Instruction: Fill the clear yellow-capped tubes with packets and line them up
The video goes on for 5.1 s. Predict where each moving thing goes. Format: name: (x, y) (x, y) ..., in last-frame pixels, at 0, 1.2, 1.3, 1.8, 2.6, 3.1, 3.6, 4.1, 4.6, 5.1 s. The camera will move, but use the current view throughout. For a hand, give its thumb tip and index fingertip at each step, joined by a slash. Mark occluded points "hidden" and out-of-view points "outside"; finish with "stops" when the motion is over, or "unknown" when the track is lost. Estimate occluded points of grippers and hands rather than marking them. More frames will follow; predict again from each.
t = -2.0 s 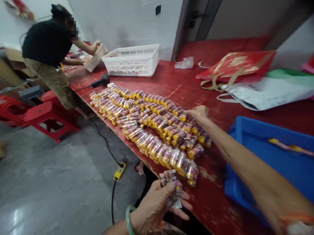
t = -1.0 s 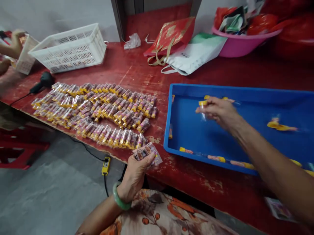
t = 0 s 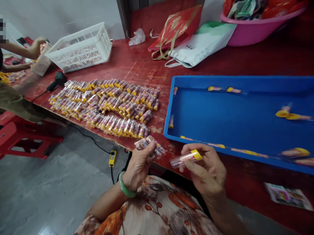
stack of printed plastic sleeve packets: (150, 146) (146, 148) (148, 149) (150, 153) (148, 151) (135, 145) (130, 150) (136, 148) (137, 151) (135, 157)
clear tube with yellow cap: (186, 159) (160, 153) (161, 152) (163, 153) (159, 151) (153, 113) hidden hidden hidden hidden
clear tube with yellow cap: (175, 91) (175, 91) (175, 91) (175, 91) (175, 91) (175, 91) (175, 90) (176, 89) (181, 95) (159, 155)
left hand: (154, 142)/(152, 138) (158, 150)/(156, 145) (160, 152)/(159, 146) (166, 158)/(164, 153) (164, 157)/(163, 151) (141, 140)/(147, 144) (131, 145)/(136, 147) (139, 143)/(143, 144) (139, 147)/(143, 143) (146, 157)/(148, 157)
right hand: (186, 160)/(190, 150) (168, 165)/(169, 154) (171, 163)/(170, 155) (173, 163)/(167, 162) (171, 160)/(169, 152) (148, 107)/(152, 104) unknown

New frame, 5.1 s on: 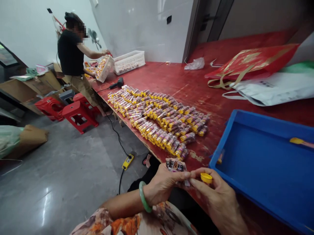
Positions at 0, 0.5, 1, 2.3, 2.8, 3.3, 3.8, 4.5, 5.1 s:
stack of printed plastic sleeve packets: (177, 168) (164, 163) (165, 161) (168, 165) (166, 163) (175, 172) (177, 172) (177, 174) (160, 163)
clear tube with yellow cap: (206, 180) (200, 183) (193, 187) (196, 187) (181, 175) (189, 176) (190, 178) (192, 179) (188, 110)
left hand: (193, 174)/(190, 175) (171, 163)/(171, 159) (173, 162)/(171, 158) (181, 167)/(177, 163) (181, 170)/(179, 163) (191, 183)/(188, 177) (193, 185)/(190, 178) (195, 189)/(192, 186) (163, 156)/(170, 163)
right hand: (191, 176)/(195, 174) (198, 182)/(192, 167) (192, 191)/(192, 177) (200, 197)/(213, 196) (185, 193)/(190, 186) (189, 188)/(196, 186) (198, 195)/(198, 187) (194, 182)/(197, 171) (185, 107)/(189, 109)

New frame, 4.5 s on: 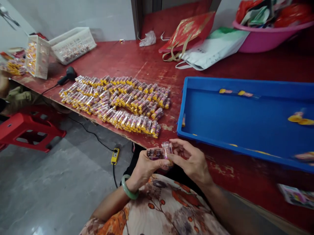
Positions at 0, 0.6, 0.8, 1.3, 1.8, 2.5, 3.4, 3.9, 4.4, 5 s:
stack of printed plastic sleeve packets: (155, 154) (139, 150) (135, 148) (146, 146) (159, 145) (159, 148) (153, 151) (151, 151) (157, 157) (156, 152)
clear tube with yellow cap: (167, 151) (151, 91) (147, 89) hidden hidden hidden hidden hidden hidden hidden
clear tube with yellow cap: (247, 95) (247, 95) (247, 95) (244, 92) (223, 117) (182, 167) (178, 163) (168, 157) (168, 156) (169, 154)
left hand: (171, 161)/(169, 158) (140, 143)/(147, 146) (138, 144)/(143, 145) (154, 145)/(154, 145) (170, 144)/(164, 138) (170, 148)/(168, 145) (161, 147)/(161, 146) (164, 151)/(163, 147) (174, 161)/(171, 157) (169, 155)/(170, 156)
right hand: (169, 154)/(170, 143) (147, 88)/(150, 89) (145, 86)/(148, 89) (231, 87)/(237, 86) unknown

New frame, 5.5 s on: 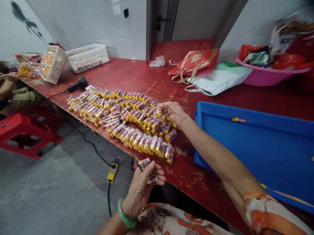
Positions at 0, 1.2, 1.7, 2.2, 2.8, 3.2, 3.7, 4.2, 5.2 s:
stack of printed plastic sleeve packets: (148, 170) (142, 153) (157, 158) (168, 160) (166, 163) (161, 166) (165, 169) (170, 171) (179, 183)
clear tube with yellow cap: (160, 111) (156, 100) hidden hidden hidden hidden hidden hidden hidden
clear tube with yellow cap: (239, 120) (239, 120) (241, 119) (244, 132) (195, 183) outside (190, 185) (189, 185) (189, 181)
left hand: (154, 160)/(159, 166) (148, 150)/(144, 146) (171, 159)/(163, 152) (180, 157)/(173, 151) (177, 159)/(172, 156) (170, 159)/(165, 156) (174, 163)/(173, 160) (182, 168)/(179, 164) (203, 193)/(192, 181)
right hand: (159, 107)/(163, 106) (152, 94)/(154, 96) (243, 115)/(247, 118) (246, 131)/(246, 132) (205, 185)/(201, 180) outside (197, 194)/(197, 183) (187, 189)/(196, 187) (201, 196)/(210, 198)

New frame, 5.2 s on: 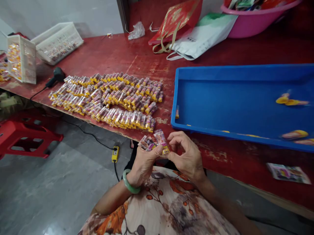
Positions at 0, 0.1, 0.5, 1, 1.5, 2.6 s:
stack of printed plastic sleeve packets: (147, 143) (148, 143) (146, 141) (146, 143) (148, 145) (140, 144)
clear tube with yellow cap: (162, 142) (163, 142) (160, 139) (159, 141) (161, 147) (148, 145)
left hand: (164, 145)/(159, 140) (164, 145)/(160, 140) (161, 141)/(158, 136) (162, 143)/(159, 137) (164, 147)/(163, 139) (155, 146)/(155, 142)
right hand: (167, 149)/(171, 148) (166, 148)/(171, 149) (170, 149)/(168, 145) (170, 152)/(166, 147) (167, 156)/(166, 131) (159, 150)/(157, 130)

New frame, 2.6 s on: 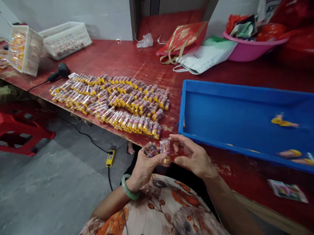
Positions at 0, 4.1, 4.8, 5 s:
stack of printed plastic sleeve packets: (150, 150) (135, 152) stops
clear tube with yellow cap: hidden (196, 153) (167, 151) (167, 156)
left hand: (167, 153)/(166, 149) (145, 150)/(142, 150) (144, 145)/(142, 142) (143, 144)/(142, 143)
right hand: (171, 158)/(169, 137) (192, 153)/(189, 137) (164, 154)/(169, 145) (164, 160)/(173, 153)

